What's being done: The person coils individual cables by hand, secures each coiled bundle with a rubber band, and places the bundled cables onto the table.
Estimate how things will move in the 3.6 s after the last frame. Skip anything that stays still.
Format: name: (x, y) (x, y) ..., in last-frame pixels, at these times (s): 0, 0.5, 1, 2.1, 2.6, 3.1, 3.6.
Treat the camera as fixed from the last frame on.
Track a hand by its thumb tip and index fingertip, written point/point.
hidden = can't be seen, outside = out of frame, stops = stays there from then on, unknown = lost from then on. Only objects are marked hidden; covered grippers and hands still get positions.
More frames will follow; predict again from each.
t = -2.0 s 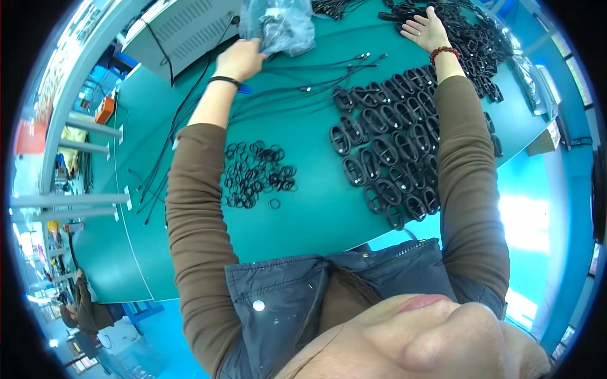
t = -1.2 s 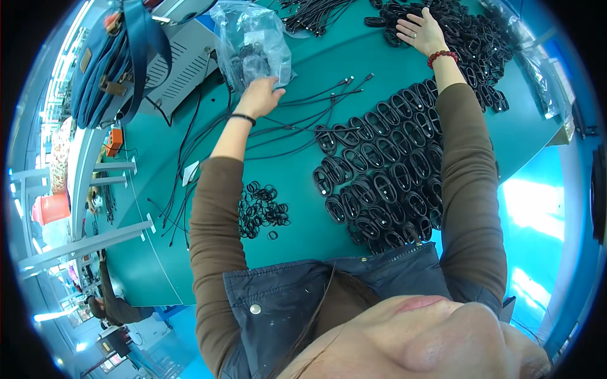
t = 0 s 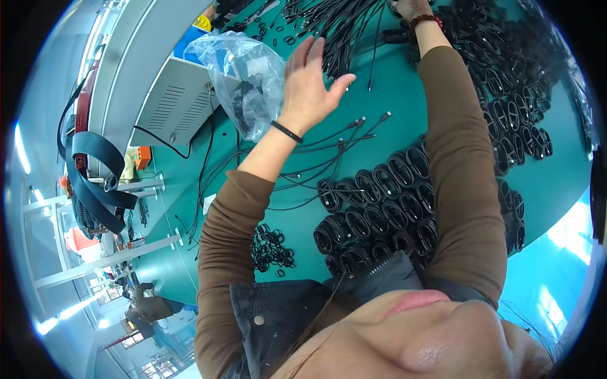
bunch of long black cables: (345, 28) (352, 46) (357, 62) (269, 202) (185, 273) (173, 282) outside
left hand: (347, 75)/(320, 42) (338, 87)/(322, 61) (397, 21)/(377, 6) (193, 255)/(192, 251) (165, 255)/(163, 249) (188, 228)/(185, 225) (225, 261)/(218, 252)
right hand: outside outside outside outside (279, 123)/(276, 117) (307, 97)/(303, 96) (271, 193)/(269, 182)

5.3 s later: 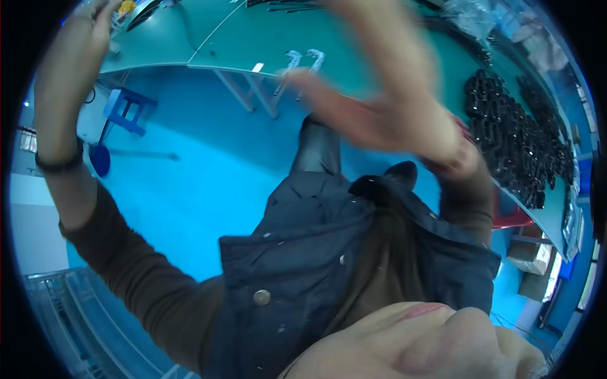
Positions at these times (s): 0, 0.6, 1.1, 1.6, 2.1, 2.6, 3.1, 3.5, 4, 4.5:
black cable: hidden (411, 124) (389, 110) (366, 107) (369, 100) (372, 118) (364, 99) (355, 103) (366, 111) (350, 87)
right hand: (297, 121)/(298, 5) (469, 124)/(458, 119) (399, 111)/(398, 101) (379, 137)/(382, 132) (380, 118)/(372, 120) (388, 106)/(386, 107) (378, 128)/(378, 124) (379, 124)/(373, 128) (380, 104)/(383, 103) (381, 140)/(379, 132)

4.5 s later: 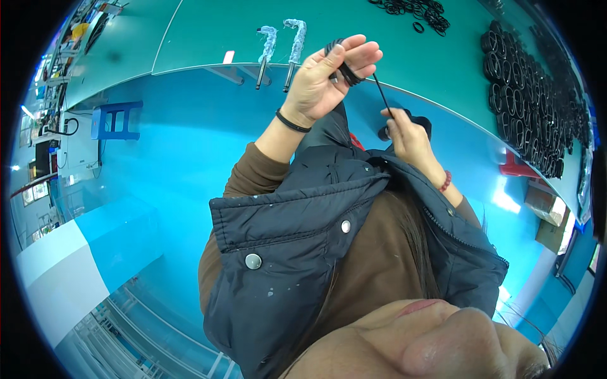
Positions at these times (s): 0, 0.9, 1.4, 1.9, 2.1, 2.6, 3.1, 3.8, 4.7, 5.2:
black cable: (343, 66) (376, 83) (372, 80) (379, 84) (382, 77) (388, 73) (386, 74) (382, 72) (379, 20) (383, 34)
black rubber band: hidden hidden hidden hidden hidden hidden hidden hidden (395, 42) (380, 60)
left hand: (335, 44)/(361, 38) (383, 85)/(398, 78) (381, 81)/(395, 71) (387, 84)/(399, 80) (390, 88)/(401, 85) (372, 60)/(377, 60) (390, 90)/(393, 89) (384, 93)/(383, 98) (387, 26)/(394, 33) (387, 41)/(391, 51)
right hand: (391, 120)/(388, 109) (400, 54)/(361, 62) (395, 55)/(373, 56) (390, 64)/(361, 68) (378, 73)/(360, 70) (388, 51)/(376, 55) (382, 68)/(370, 60) (371, 70)/(362, 65) (400, 39)/(398, 42) (396, 61)/(383, 55)

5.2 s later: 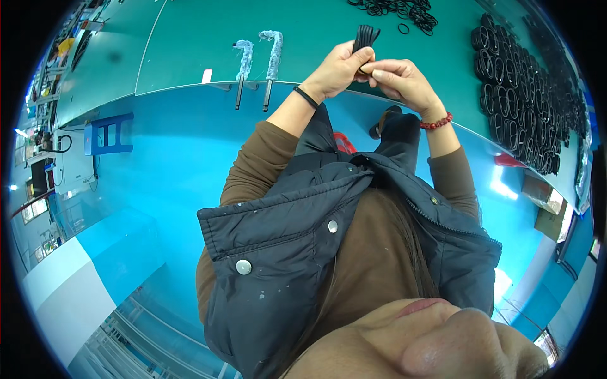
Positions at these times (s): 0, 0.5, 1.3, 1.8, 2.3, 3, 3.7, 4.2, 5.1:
black cable: (364, 42) (377, 67) (377, 63) (371, 61) (438, 71) (545, 101) hidden hidden hidden
black rubber band: (362, 70) (392, 64) hidden hidden hidden hidden hidden hidden hidden
black cable: hidden hidden hidden hidden hidden hidden hidden outside (452, 110)
left hand: (369, 49)/(374, 58) (377, 75)/(373, 84) (374, 64)/(383, 72) (361, 62)/(367, 61) (390, 85)/(392, 70) (367, 85)/(375, 74) outside outside (433, 102)/(424, 94)
right hand: (380, 71)/(365, 65) (394, 75)/(375, 38) (376, 54)/(367, 50) (372, 54)/(364, 51) (441, 73)/(440, 59) (545, 94)/(552, 99) outside unknown

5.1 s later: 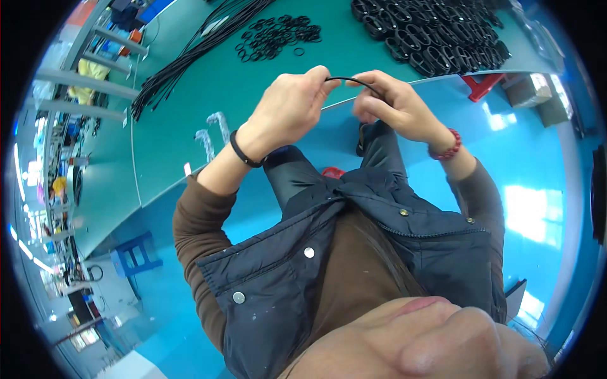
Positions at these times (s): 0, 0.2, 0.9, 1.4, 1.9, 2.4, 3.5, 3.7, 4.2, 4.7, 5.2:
black cable: (345, 79) (321, 75) (294, 132) (291, 124) (287, 127) (310, 137) (281, 122) (281, 118) (274, 119) (302, 131) (293, 139)
left hand: (326, 85)/(320, 85) (316, 112)/(318, 124) (277, 98)/(295, 84) (267, 97)/(288, 79) (266, 106)/(297, 93) (314, 132)/(333, 126) (272, 111)/(287, 94) (283, 111)/(287, 95) (270, 111)/(273, 93) (285, 114)/(307, 109) (284, 117)/(313, 119)
right hand: (370, 109)/(359, 83) (350, 67)/(345, 70) (329, 145)/(327, 141) (336, 157)/(333, 154) (332, 144)/(330, 145) (320, 113)/(320, 116) (326, 147)/(325, 145) (331, 151)/(338, 145) (335, 144)/(329, 135) (316, 104)/(307, 95) (348, 118)/(342, 106)

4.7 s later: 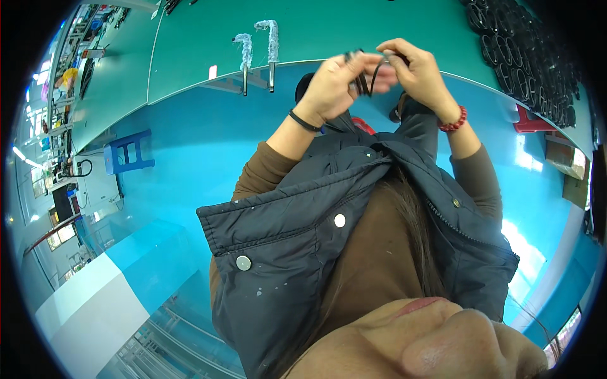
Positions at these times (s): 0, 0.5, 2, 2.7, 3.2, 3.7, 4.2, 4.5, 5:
black cable: (363, 76) (354, 81) (353, 77) (337, 66) (357, 74) (327, 47) (362, 62) (372, 61) (360, 61)
left hand: (352, 51)/(377, 55) (355, 54)/(386, 70) (349, 49)/(383, 54) (331, 40)/(366, 42) (362, 67)/(377, 58) (325, 33)/(344, 22) (370, 62)/(388, 64) (381, 75)/(395, 74) (364, 81)/(370, 67)
right hand: (389, 55)/(383, 41) (423, 88)/(423, 73) (381, 78)/(375, 84) (377, 81)/(369, 87) (382, 50)/(383, 46) (380, 109)/(382, 103) (379, 45)/(361, 38) (365, 63)/(352, 59) (348, 63)/(348, 59)

